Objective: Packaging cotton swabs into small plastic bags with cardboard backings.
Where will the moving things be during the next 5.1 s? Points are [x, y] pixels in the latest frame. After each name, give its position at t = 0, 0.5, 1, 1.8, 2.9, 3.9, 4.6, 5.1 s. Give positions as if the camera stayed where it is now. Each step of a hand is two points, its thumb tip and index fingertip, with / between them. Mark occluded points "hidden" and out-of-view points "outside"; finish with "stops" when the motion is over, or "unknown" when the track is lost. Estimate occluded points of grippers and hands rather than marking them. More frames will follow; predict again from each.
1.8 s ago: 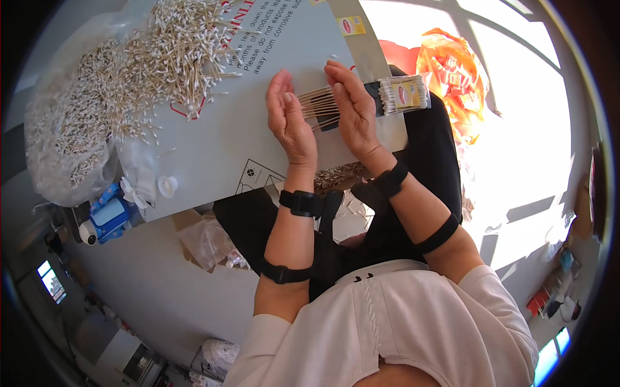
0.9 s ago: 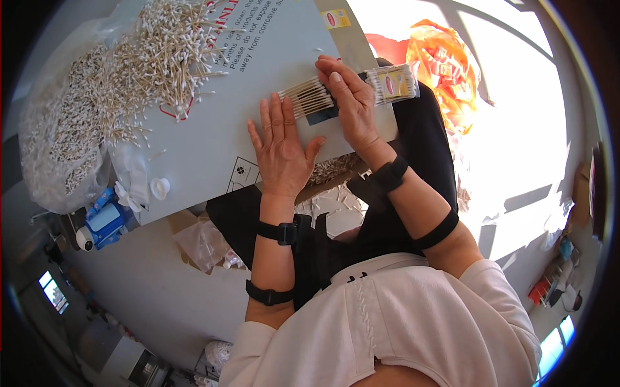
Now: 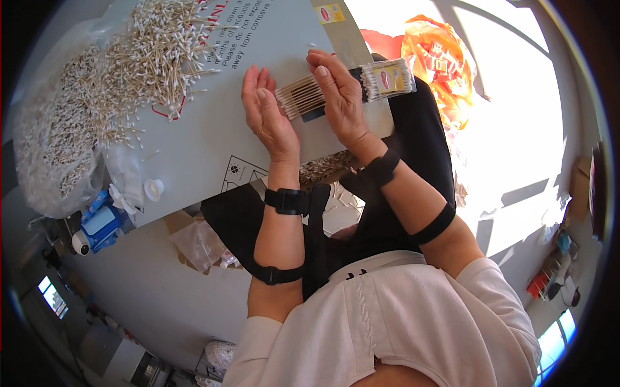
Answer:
bunch of wooden cotton swabs: [299, 98] [302, 101] [309, 99] [312, 98] [315, 99] [306, 102] [311, 105] [306, 101]
left hand: [259, 87]/[253, 66] [248, 93]/[254, 66] [333, 129]/[299, 86] [331, 128]/[299, 86] [332, 127]/[299, 86] [223, 99]/[212, 93] [299, 69]/[299, 68] [279, 81]/[271, 62]
right hand: [318, 67]/[311, 58] [319, 75]/[313, 62] [341, 99]/[338, 97] [335, 107]/[331, 104] [332, 99]/[326, 92] [331, 96]/[329, 88] [339, 82]/[336, 68] [318, 73]/[310, 56]

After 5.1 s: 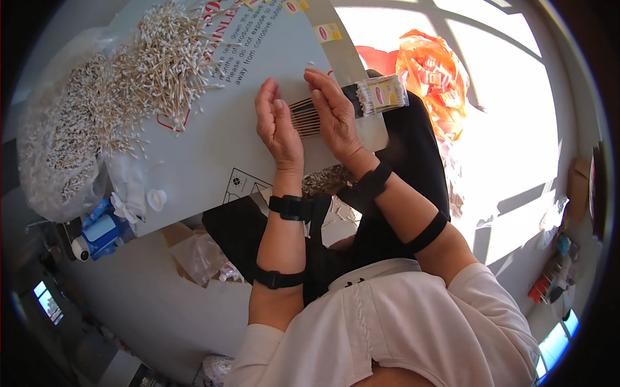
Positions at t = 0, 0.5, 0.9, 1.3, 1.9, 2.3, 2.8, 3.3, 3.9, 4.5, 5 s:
bunch of wooden cotton swabs: [304, 117] [321, 117] [319, 112] [341, 105] [352, 103] [352, 102] [348, 103] [343, 105] [351, 106] [341, 106] [343, 105]
small clear swab bag with yellow card: [383, 94] [383, 94] [383, 94] [375, 93] [372, 93] [369, 93] [369, 93] [368, 94] [368, 95] hidden hidden
left hand: [279, 98]/[272, 80] [327, 136]/[307, 99] unknown
right hand: [315, 90]/[308, 73] [332, 129]/[319, 97] [337, 123]/[322, 103] [365, 104]/[367, 72] unknown

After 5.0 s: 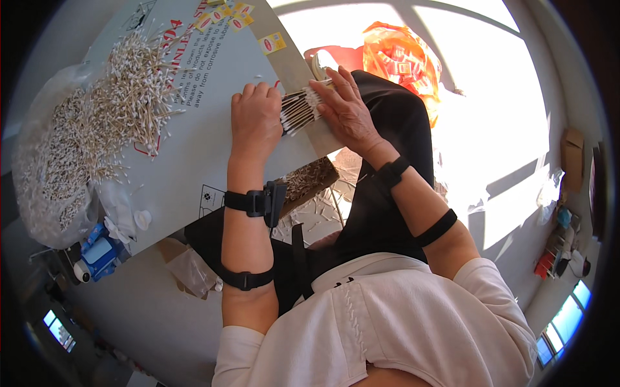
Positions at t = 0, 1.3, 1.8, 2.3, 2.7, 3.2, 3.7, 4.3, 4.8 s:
bunch of wooden cotton swabs: [297, 111] [305, 106] [307, 106] [311, 104] hidden hidden hidden hidden hidden
small clear swab bag with yellow card: hidden [326, 97] [323, 99] [325, 99] [328, 94] [328, 93] [336, 88] [339, 86] [341, 83]
left hand: [269, 108]/[274, 104] [291, 97]/[281, 77] [287, 87]/[275, 70] [276, 98]/[266, 81] [291, 94]/[282, 75] [279, 110]/[284, 95] [276, 103]/[286, 93] [274, 100]/[298, 96] [281, 92]/[299, 96]

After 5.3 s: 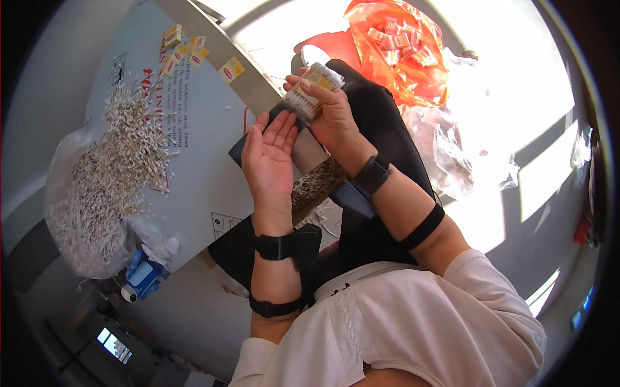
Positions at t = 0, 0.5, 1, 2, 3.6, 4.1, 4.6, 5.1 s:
small clear swab bag with yellow card: [315, 89] [313, 89] [338, 92] [269, 179] [252, 161] [247, 168] [245, 166] [239, 168]
left hand: [250, 123]/[272, 111] [249, 126]/[269, 109] [290, 132]/[281, 115] [262, 186]/[251, 192] [250, 165]/[242, 169] [243, 170]/[236, 173] [235, 166]/[230, 169] [223, 177]/[220, 181]
right hand: [301, 83]/[301, 68] [304, 76]/[300, 67] [343, 79]/[327, 69] [280, 183]/[262, 165] [261, 159]/[262, 153] [255, 164]/[252, 159] [248, 156]/[247, 153] [247, 156]/[246, 155]

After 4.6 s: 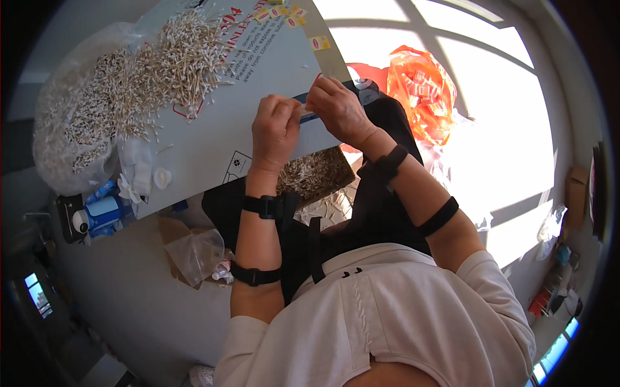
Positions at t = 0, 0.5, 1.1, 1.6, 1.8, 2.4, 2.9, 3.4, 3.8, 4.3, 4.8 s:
left hand: [295, 109]/[293, 108] [274, 117]/[273, 117] [289, 108]/[284, 110] [287, 110]/[283, 111] [291, 112]/[287, 108] [290, 111]/[289, 101] [299, 111]/[295, 102] [302, 107]/[297, 101] [294, 101]/[295, 98] [306, 118]/[298, 103] [305, 131]/[280, 99]
right hand: [310, 106]/[313, 103] [310, 105]/[312, 103] [303, 109]/[306, 105] [322, 104]/[320, 94] [308, 111]/[305, 99] [309, 108]/[305, 101] [307, 112]/[304, 100] [307, 105]/[304, 101] [306, 104]/[303, 100] [332, 98]/[328, 101] [318, 124]/[313, 111]

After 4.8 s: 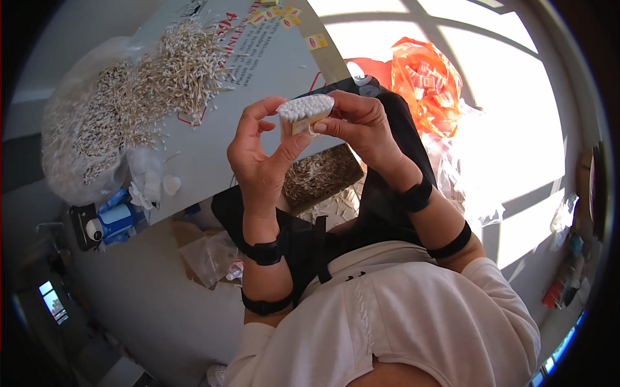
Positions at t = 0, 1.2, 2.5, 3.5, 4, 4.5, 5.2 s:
small clear swab bag with yellow card: [304, 114] [299, 144] [308, 128] [311, 131] [311, 130] [318, 124] [310, 134]
left hand: [302, 134]/[275, 104] [332, 151]/[315, 128] [309, 137]/[302, 120] [317, 139]/[306, 126] [323, 137]/[309, 124] [318, 136]/[308, 122] [326, 149]/[315, 123]
right hand: [315, 126]/[311, 113] [318, 148]/[312, 126] [328, 140]/[319, 118] [321, 140]/[321, 126] [321, 139]/[319, 126] [325, 136]/[325, 122] [323, 143]/[325, 129]

